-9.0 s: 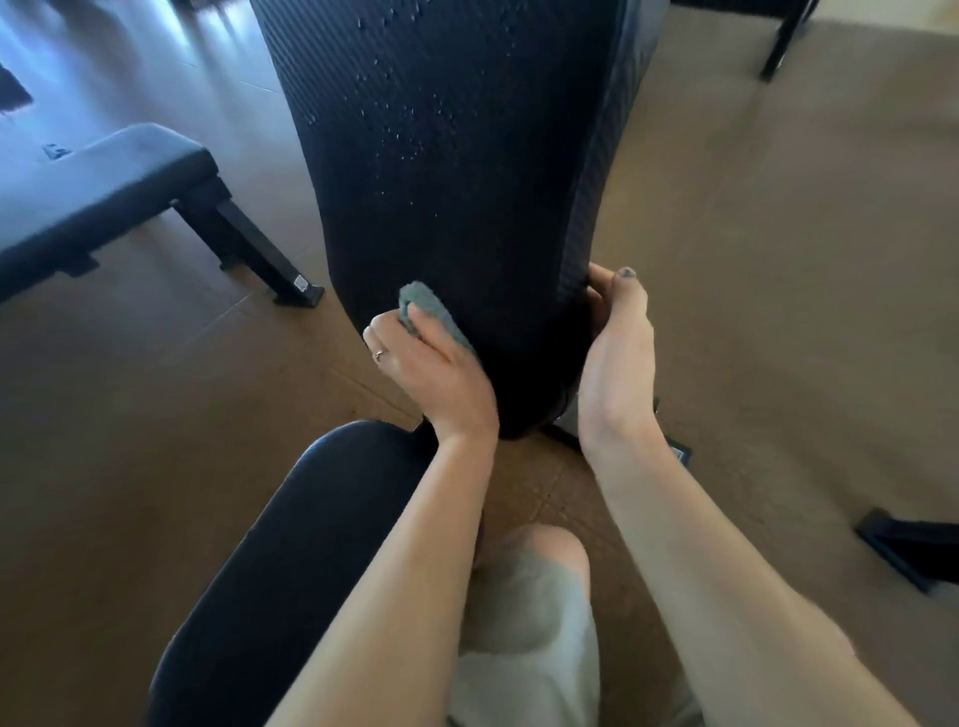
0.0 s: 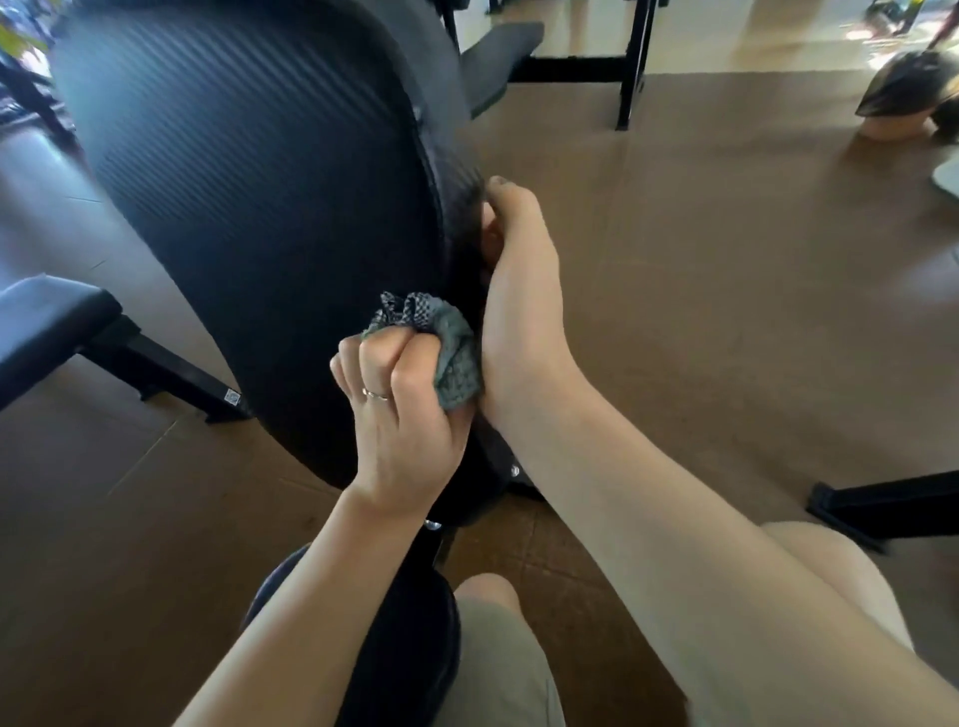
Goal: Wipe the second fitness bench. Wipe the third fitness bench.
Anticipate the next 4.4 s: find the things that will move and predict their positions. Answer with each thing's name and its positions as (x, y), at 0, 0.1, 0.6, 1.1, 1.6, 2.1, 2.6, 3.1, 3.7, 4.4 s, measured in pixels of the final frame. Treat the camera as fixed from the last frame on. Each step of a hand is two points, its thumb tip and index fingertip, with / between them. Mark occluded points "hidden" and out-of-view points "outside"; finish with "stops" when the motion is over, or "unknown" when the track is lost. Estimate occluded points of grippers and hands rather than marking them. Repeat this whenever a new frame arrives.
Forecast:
gray-green cleaning cloth: (432, 345) (450, 339) (638, 114) outside outside outside outside outside outside (17, 244)
left hand: (449, 346)/(436, 332) (447, 332)/(445, 323) (665, 114)/(629, 96) outside outside outside outside outside outside outside
right hand: (472, 195)/(451, 233) (490, 199)/(457, 246) outside/(533, 54) outside outside outside outside outside outside (51, 247)/(22, 258)

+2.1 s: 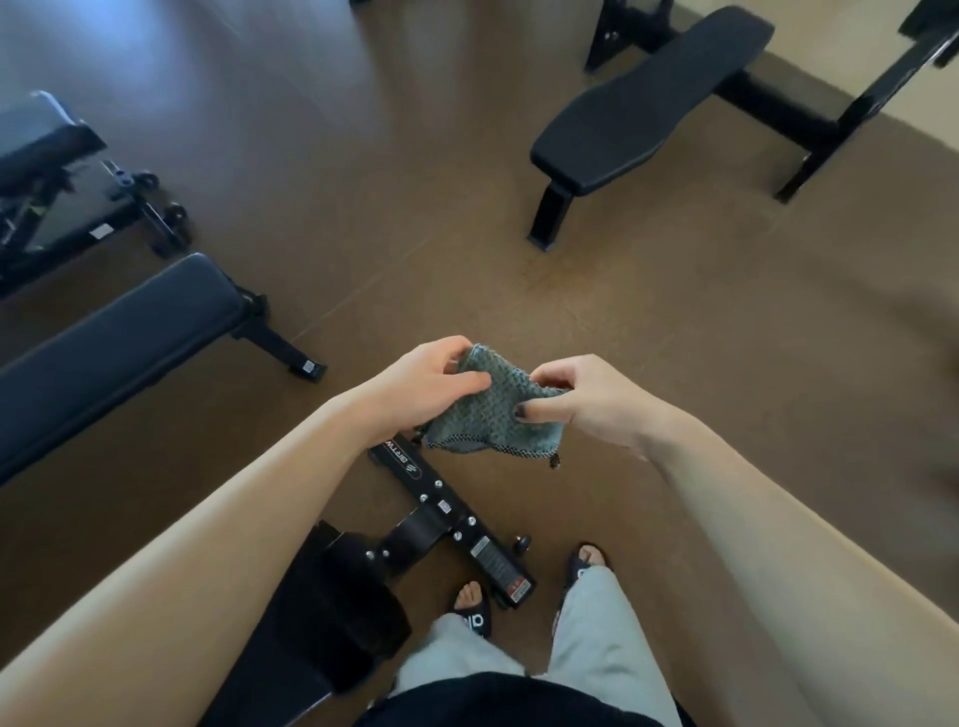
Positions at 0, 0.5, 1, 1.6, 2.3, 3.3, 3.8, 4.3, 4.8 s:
gray-green cleaning cloth: (491, 409) (465, 218) (352, 173) (242, 136) (195, 264) (186, 266) (188, 268) (191, 264) (205, 276)
left hand: (490, 373)/(493, 373) (438, 174)/(445, 198) (310, 146)/(324, 172) (204, 128)/(215, 137) (182, 311)/(178, 333) (185, 338)/(189, 349) stops
right hand: (520, 409)/(517, 403) (484, 214)/(464, 221) (357, 157)/(344, 171) (254, 124)/(240, 136) (215, 277)/(197, 274) (187, 280)/(170, 279) (189, 271)/(173, 271) (193, 271)/(176, 270) (209, 283)/(192, 283)

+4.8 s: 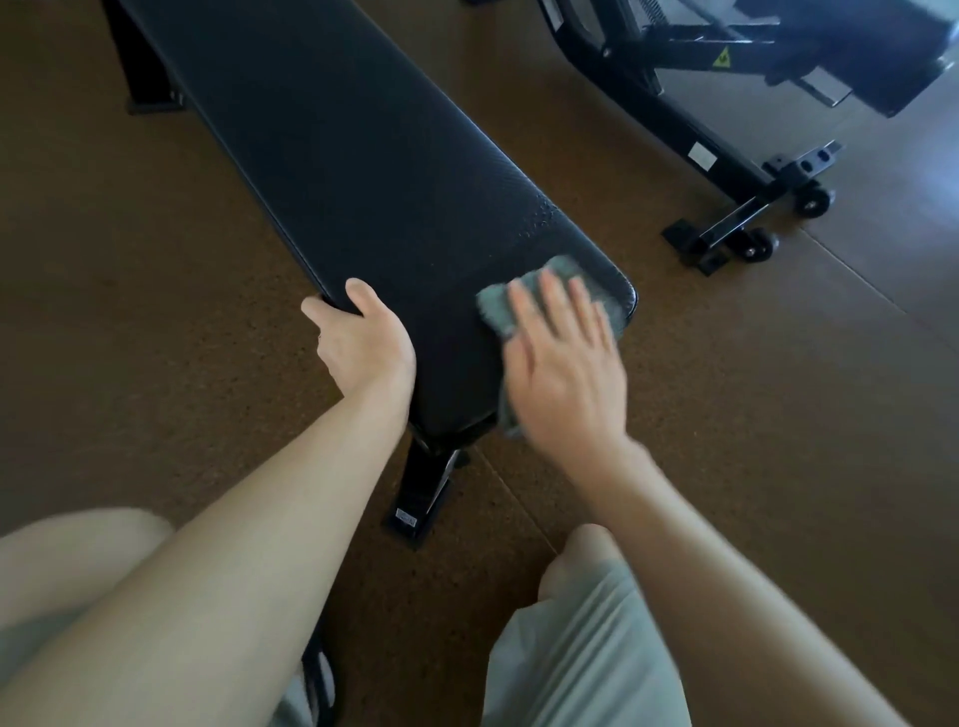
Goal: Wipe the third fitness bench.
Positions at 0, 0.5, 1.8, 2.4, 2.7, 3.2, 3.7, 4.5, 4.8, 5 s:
gray-green cleaning cloth: (547, 318) (481, 327) (456, 228) (550, 243) (569, 269) (498, 309) (564, 272) (429, 258) (507, 208) (401, 259)
left hand: (348, 283)/(335, 294) (360, 288)/(323, 294) (345, 175)/(339, 181) stops
right hand: (522, 331)/(525, 286) (444, 346)/(452, 295) (421, 221)/(445, 190) (544, 213)/(566, 202) (524, 251)/(569, 246) (440, 300)/(498, 285) (520, 257)/(567, 239) (391, 267)/(408, 225) (450, 205)/(475, 175) (350, 280)/(365, 239)

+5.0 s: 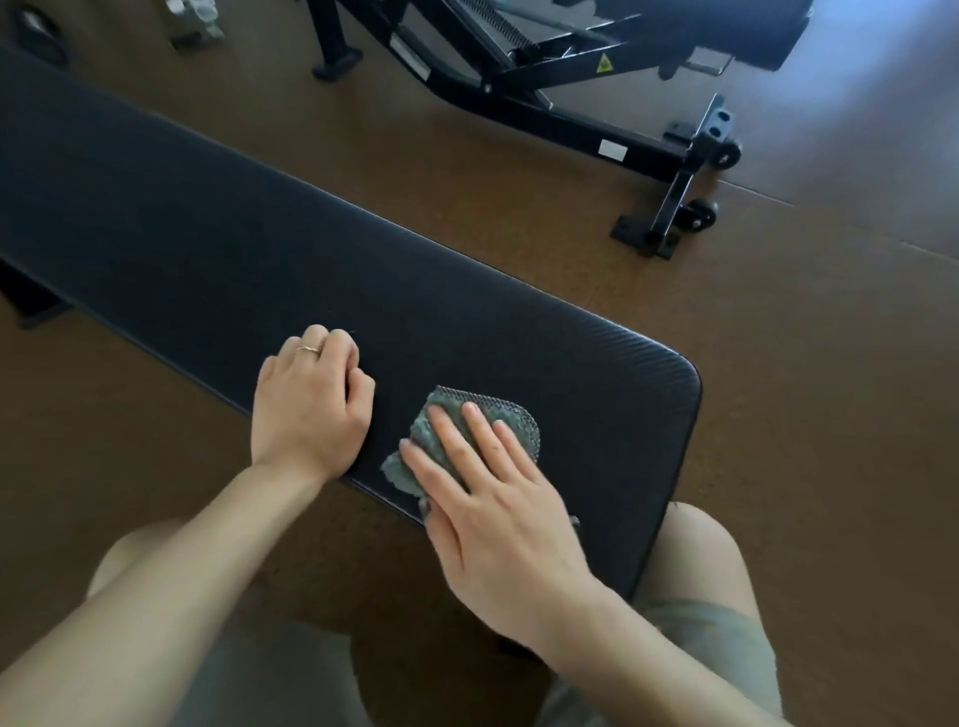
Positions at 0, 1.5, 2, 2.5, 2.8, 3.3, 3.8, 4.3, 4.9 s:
gray-green cleaning cloth: (465, 442) (503, 458) (475, 389) (349, 323) (426, 283) (510, 302) (397, 244) (342, 265) (240, 299)
left hand: (352, 368)/(345, 378) (247, 302)/(256, 279) (246, 302)/(255, 280) (241, 302)/(256, 279) (234, 296)/(255, 277) (232, 298)/(254, 277) (231, 287)/(256, 274) (218, 288)/(244, 273) (193, 285)/(222, 260)
right hand: (429, 496)/(414, 434) (474, 425)/(533, 407) (441, 377)/(487, 341) (325, 332)/(341, 287) (379, 279)/(413, 244) (477, 307)/(500, 271) (378, 242)/(398, 218) (307, 270)/(344, 235) (199, 308)/(242, 269)

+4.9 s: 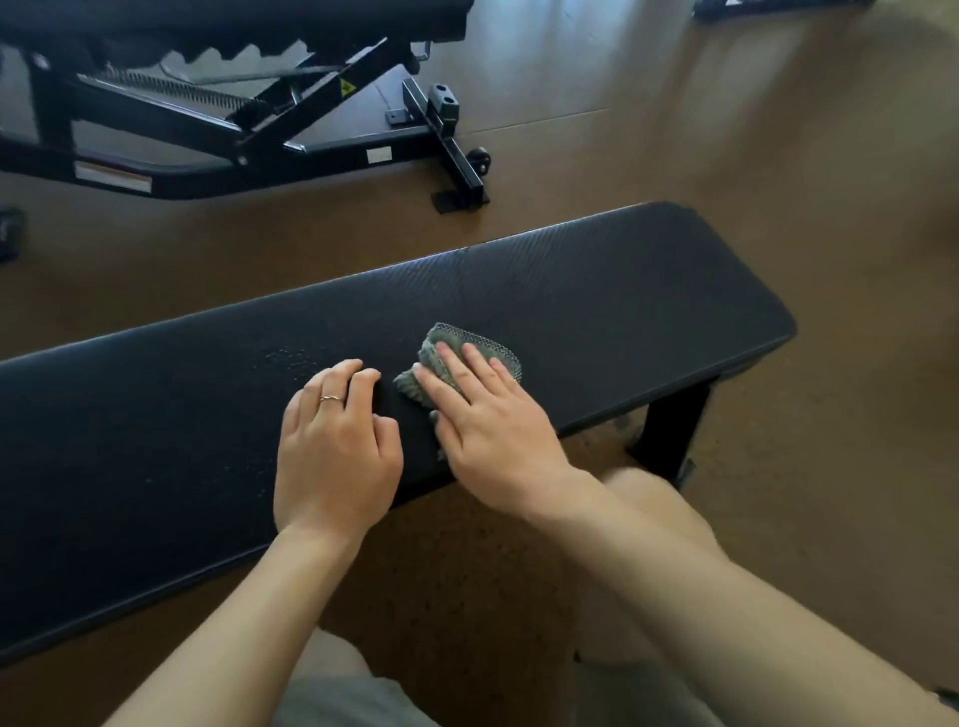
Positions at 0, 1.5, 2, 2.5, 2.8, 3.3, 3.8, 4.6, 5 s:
gray-green cleaning cloth: (457, 370) (569, 325) (542, 241) (500, 264) (379, 337) (486, 391) (516, 394) (331, 378) (451, 266)
left hand: (375, 418)/(367, 380) (363, 417)/(365, 381) (357, 420)/(365, 383) (303, 409)/(306, 400) (201, 467)/(192, 425) (196, 473)/(190, 426) (192, 472)/(192, 426) (194, 479)/(189, 430) (190, 483)/(191, 429)
right hand: (436, 407)/(419, 358) (537, 344)/(546, 305) (517, 255)/(519, 225) (492, 279)/(482, 243) (348, 361)/(354, 316) (441, 401)/(473, 363) (487, 408)/(515, 370) (291, 416)/(304, 364) (436, 270)/(443, 238)

